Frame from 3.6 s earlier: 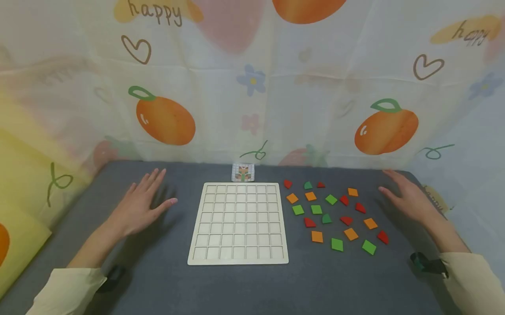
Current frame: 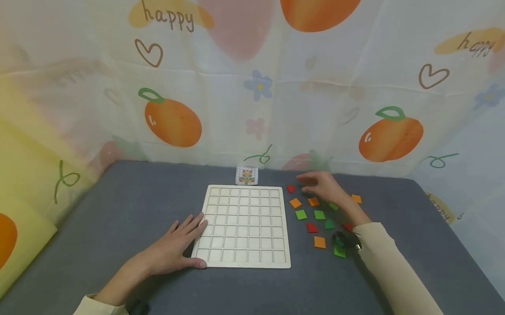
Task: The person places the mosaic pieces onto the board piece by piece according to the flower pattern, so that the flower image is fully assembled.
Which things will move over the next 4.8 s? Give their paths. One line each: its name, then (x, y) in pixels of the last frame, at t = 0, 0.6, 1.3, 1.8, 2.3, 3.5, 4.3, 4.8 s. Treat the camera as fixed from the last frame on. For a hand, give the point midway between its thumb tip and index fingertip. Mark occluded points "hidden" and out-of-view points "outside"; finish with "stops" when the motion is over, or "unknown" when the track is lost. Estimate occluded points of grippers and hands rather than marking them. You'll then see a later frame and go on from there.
red quarter-circle tile: (290, 188) (290, 188) (291, 189) (291, 190) (287, 189) (256, 201) stops
right hand: (295, 184) (284, 185) (283, 186) (284, 185) (280, 184) (250, 192) stops

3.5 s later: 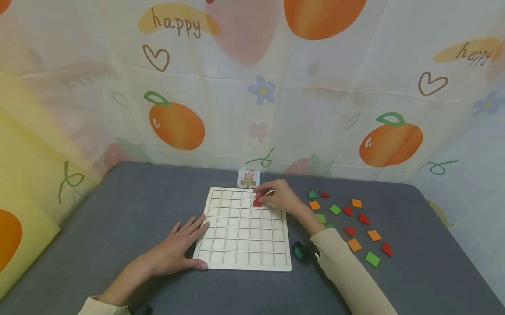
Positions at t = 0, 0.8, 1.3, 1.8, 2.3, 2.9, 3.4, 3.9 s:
right hand: (251, 195) (250, 198) (251, 198) (268, 193) (295, 187) (317, 189) stops

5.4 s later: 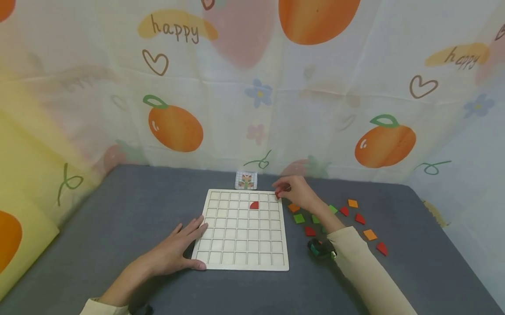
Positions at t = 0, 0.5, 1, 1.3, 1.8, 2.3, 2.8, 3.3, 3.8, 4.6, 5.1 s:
red triangle tile: (279, 195) (260, 197) (246, 201) stops
right hand: (271, 190) (253, 193) (239, 196) (237, 197) (236, 198) (236, 196) (252, 192) (273, 192) (300, 191) (337, 205) (340, 207)

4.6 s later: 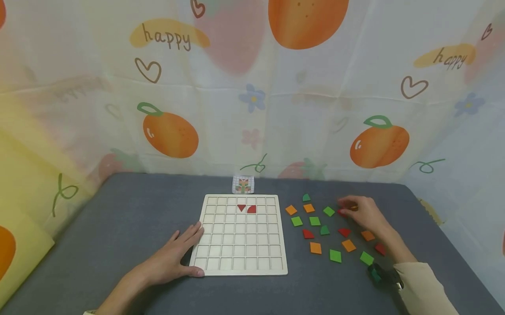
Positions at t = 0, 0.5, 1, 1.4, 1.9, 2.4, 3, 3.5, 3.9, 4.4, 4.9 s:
red quarter-circle tile: (342, 212) (342, 211) (342, 211) (341, 210) (327, 205) (308, 198) (285, 198) (266, 204) (250, 202) (233, 205) (229, 209)
right hand: (333, 206) (336, 208) (335, 208) (333, 206) (319, 202) (301, 197) (277, 196) (258, 199) (243, 199) (226, 200) (222, 204)

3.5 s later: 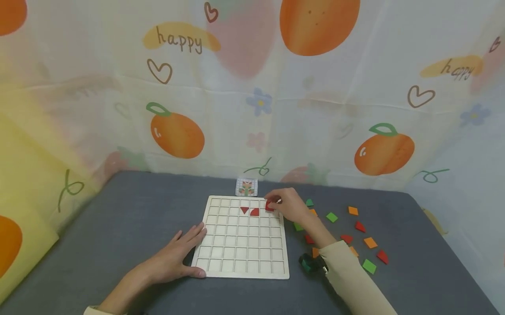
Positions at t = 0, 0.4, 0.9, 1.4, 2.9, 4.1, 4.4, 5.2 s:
red quarter-circle tile: (269, 207) (254, 204) (237, 207) (233, 211) stops
right hand: (261, 202) (246, 201) (230, 202) (225, 205) (224, 205) (272, 204) (283, 206) (288, 211)

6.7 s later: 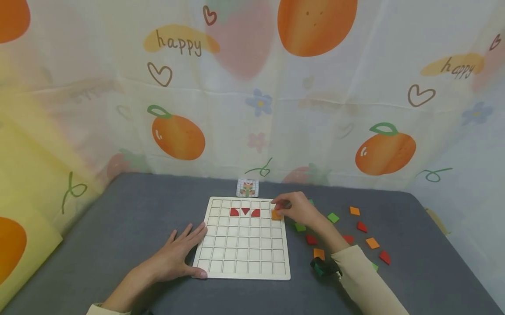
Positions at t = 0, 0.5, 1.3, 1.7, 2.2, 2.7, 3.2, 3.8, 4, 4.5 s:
orange square tile: (277, 214) (258, 216) (245, 220) stops
right hand: (269, 208) (252, 209) (239, 214) (239, 216) (238, 216) (239, 216) (258, 210) (292, 202) (301, 204) (307, 211)

